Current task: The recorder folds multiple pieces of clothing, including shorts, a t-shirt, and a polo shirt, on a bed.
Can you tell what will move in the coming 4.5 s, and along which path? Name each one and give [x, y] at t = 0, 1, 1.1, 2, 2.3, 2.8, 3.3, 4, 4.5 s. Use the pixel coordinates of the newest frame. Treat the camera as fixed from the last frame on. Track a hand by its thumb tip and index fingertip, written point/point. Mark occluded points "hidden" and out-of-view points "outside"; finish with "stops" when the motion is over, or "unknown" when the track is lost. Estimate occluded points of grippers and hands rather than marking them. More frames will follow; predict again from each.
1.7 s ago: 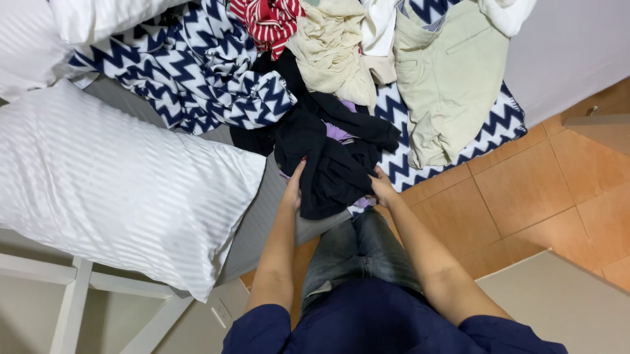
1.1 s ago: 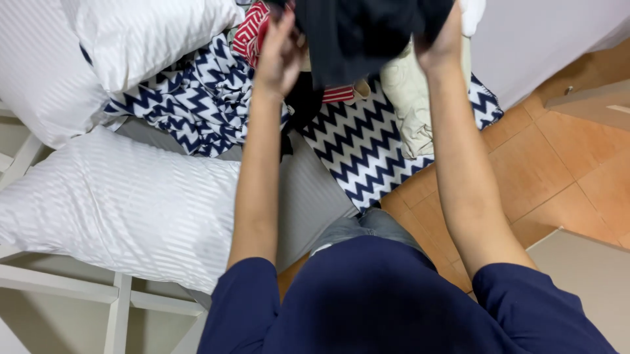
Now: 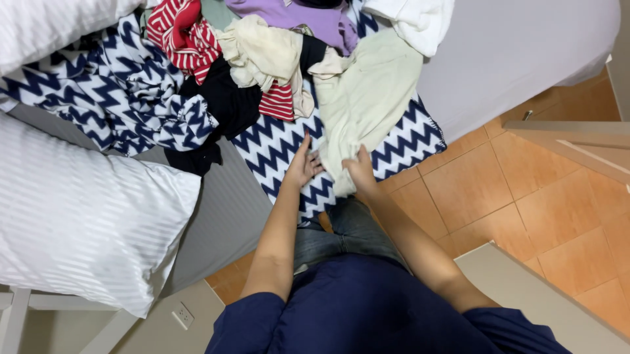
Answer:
pale khaki shorts: [366, 98] [254, 276] [224, 314] outside outside outside [241, 287] outside [250, 314]
left hand: [307, 135]/[311, 140] [243, 223]/[209, 176] [250, 242]/[210, 183] [219, 236]/[220, 224] [148, 239]/[159, 225] [44, 221]/[67, 198] [95, 129]/[118, 129] [253, 222]/[279, 185] [286, 196]/[296, 189]
right hand: [345, 160]/[350, 142] [344, 197]/[344, 186] [314, 226]/[301, 212] outside [454, 343]/[458, 330] [435, 257]/[432, 242] [423, 182]/[423, 176] [311, 239]/[318, 221] [269, 266]/[268, 245]

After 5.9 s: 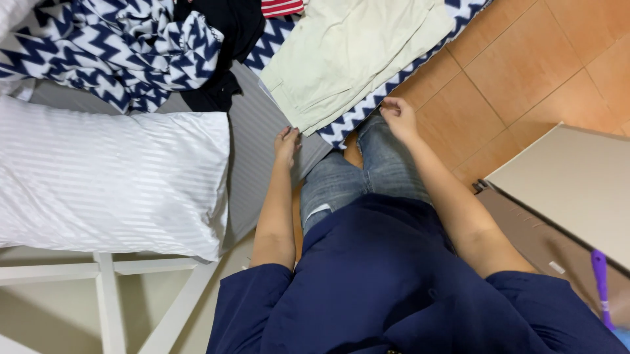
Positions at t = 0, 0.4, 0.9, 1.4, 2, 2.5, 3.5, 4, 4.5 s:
pale khaki shorts: [354, 54] [342, 66] [334, 75] [328, 83] [332, 81] [344, 98] [345, 71] [340, 72] [340, 80]
left hand: [297, 128]/[290, 126] [295, 137]/[288, 146] [288, 153]/[286, 154] [288, 154]/[277, 166] [297, 160]/[295, 150] [301, 113]/[282, 84] [306, 58]/[300, 50] [305, 82]/[289, 71] [300, 91]/[287, 88]
right hand: [381, 110]/[385, 99] [395, 63]/[394, 63] [403, 53]/[402, 52] [389, 98]/[412, 91] [317, 155]/[298, 122] [335, 168]/[321, 142] [393, 65]/[385, 67] [351, 112]/[353, 110] [360, 118]/[358, 123]

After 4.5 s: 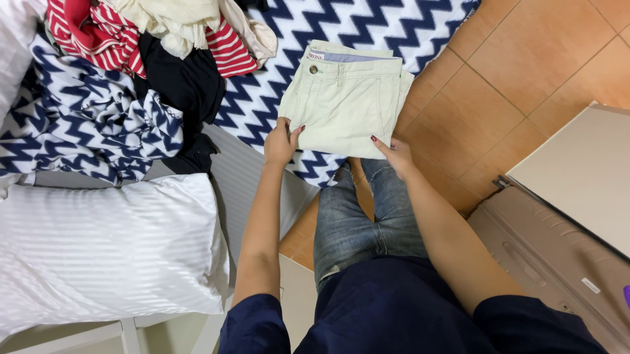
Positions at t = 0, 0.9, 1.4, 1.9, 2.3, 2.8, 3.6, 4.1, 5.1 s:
pale khaki shorts: [345, 103] [344, 104] [384, 11] outside stops
black t-shirt with yellow logo: [185, 93] [185, 93] [185, 93] [185, 93] [185, 93] [185, 93] [185, 93] [185, 93] [336, 210]
crumpled navy and white zigzag fleece: [89, 123] [89, 123] [89, 123] [89, 123] [89, 123] [89, 123] [109, 165] [95, 211] [105, 294]
cream garment: [172, 22] [172, 22] [172, 22] [172, 22] [207, 7] [253, 14] stops
left hand: [303, 128]/[288, 126] [288, 113]/[294, 107] outside [298, 112]/[299, 108] [228, 1]/outside [279, 92]/[276, 94] [197, 137]/[184, 130] [135, 237]/[127, 249] [297, 188]/[268, 176]
right hand: [374, 140]/[374, 141] [391, 129]/[384, 119] [388, 67]/[382, 49] [369, 110]/[363, 105] [327, 59]/[320, 51] [299, 8]/[292, 1] [243, 126]/[239, 121] [218, 84]/[241, 67] [405, 335]/[402, 330]

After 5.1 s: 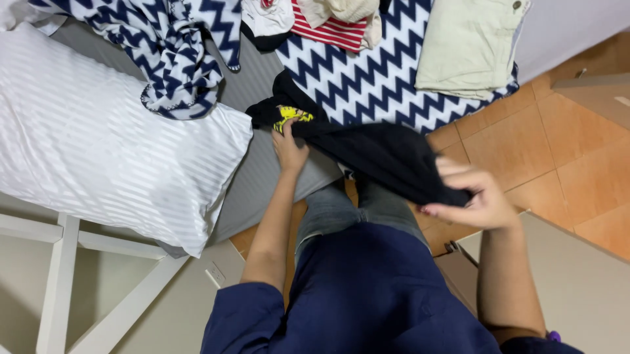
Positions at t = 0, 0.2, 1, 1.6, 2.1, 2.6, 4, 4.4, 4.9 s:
black t-shirt with yellow logo: [364, 148] [404, 114] [346, 93] [339, 103] [348, 111] [368, 125] [422, 63] [377, 110] [368, 112]
left hand: [306, 144]/[291, 119] [278, 123]/[277, 108] [309, 180]/[303, 165] [317, 159]/[313, 135] [347, 153]/[350, 128] [282, 151]/[276, 138] [239, 180]/[241, 161] [284, 208]/[288, 199] [276, 184]/[275, 183]
right hand: [426, 212]/[427, 206] [514, 137]/[515, 139] [438, 143]/[441, 135] [378, 121]/[372, 108] [384, 172]/[391, 165] [472, 188]/[463, 178] [624, 28]/[618, 24] [515, 121]/[504, 117] [504, 105]/[498, 102]

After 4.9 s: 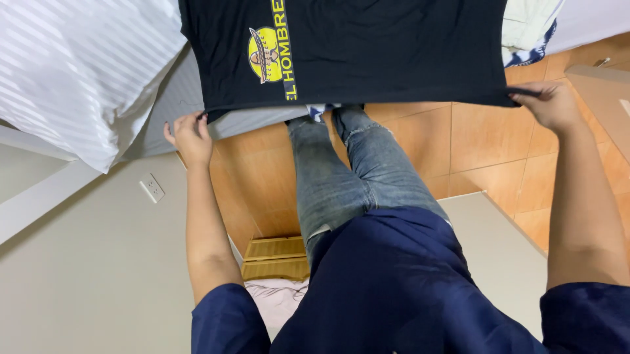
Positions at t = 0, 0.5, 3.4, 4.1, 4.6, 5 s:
black t-shirt with yellow logo: [349, 51] [352, 49] [386, 32] [382, 76] [395, 85] [392, 85]
left hand: [204, 117]/[204, 115] [200, 101]/[201, 100] [220, 23]/[217, 14] [237, 102]/[226, 93] [245, 79]/[222, 73] [232, 77]/[217, 75]
right hand: [515, 97]/[511, 90] [518, 45]/[516, 45] unknown

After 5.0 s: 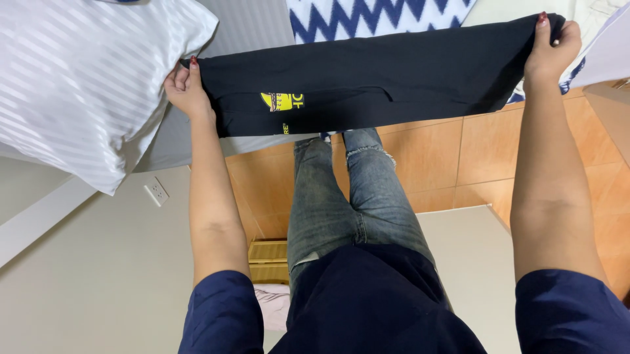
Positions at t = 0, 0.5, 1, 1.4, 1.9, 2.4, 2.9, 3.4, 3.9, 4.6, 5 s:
black t-shirt with yellow logo: [366, 79] [365, 79] [364, 80] [342, 81] [260, 95] [240, 87] [240, 76] [236, 76] [232, 87] [198, 92] [235, 101]
left hand: [192, 63]/[177, 60] [198, 82]/[189, 79] [316, 111]/[302, 81] [314, 109]/[300, 87] [256, 113]/[239, 76] [181, 99]/[182, 80] [174, 92]/[160, 78] [170, 78]/[150, 69] [149, 73]/[152, 73] [178, 77]/[177, 66] [190, 77]/[202, 59]
right hand: [543, 15]/[546, 30] [526, 39]/[538, 43] [487, 75]/[499, 71] [455, 83]/[471, 66] [261, 141]/[252, 103] [220, 149]/[202, 135] [304, 107]/[320, 95] [298, 94]/[310, 102] [308, 67]/[313, 75] [191, 136]/[201, 106] [124, 254]/[115, 216]

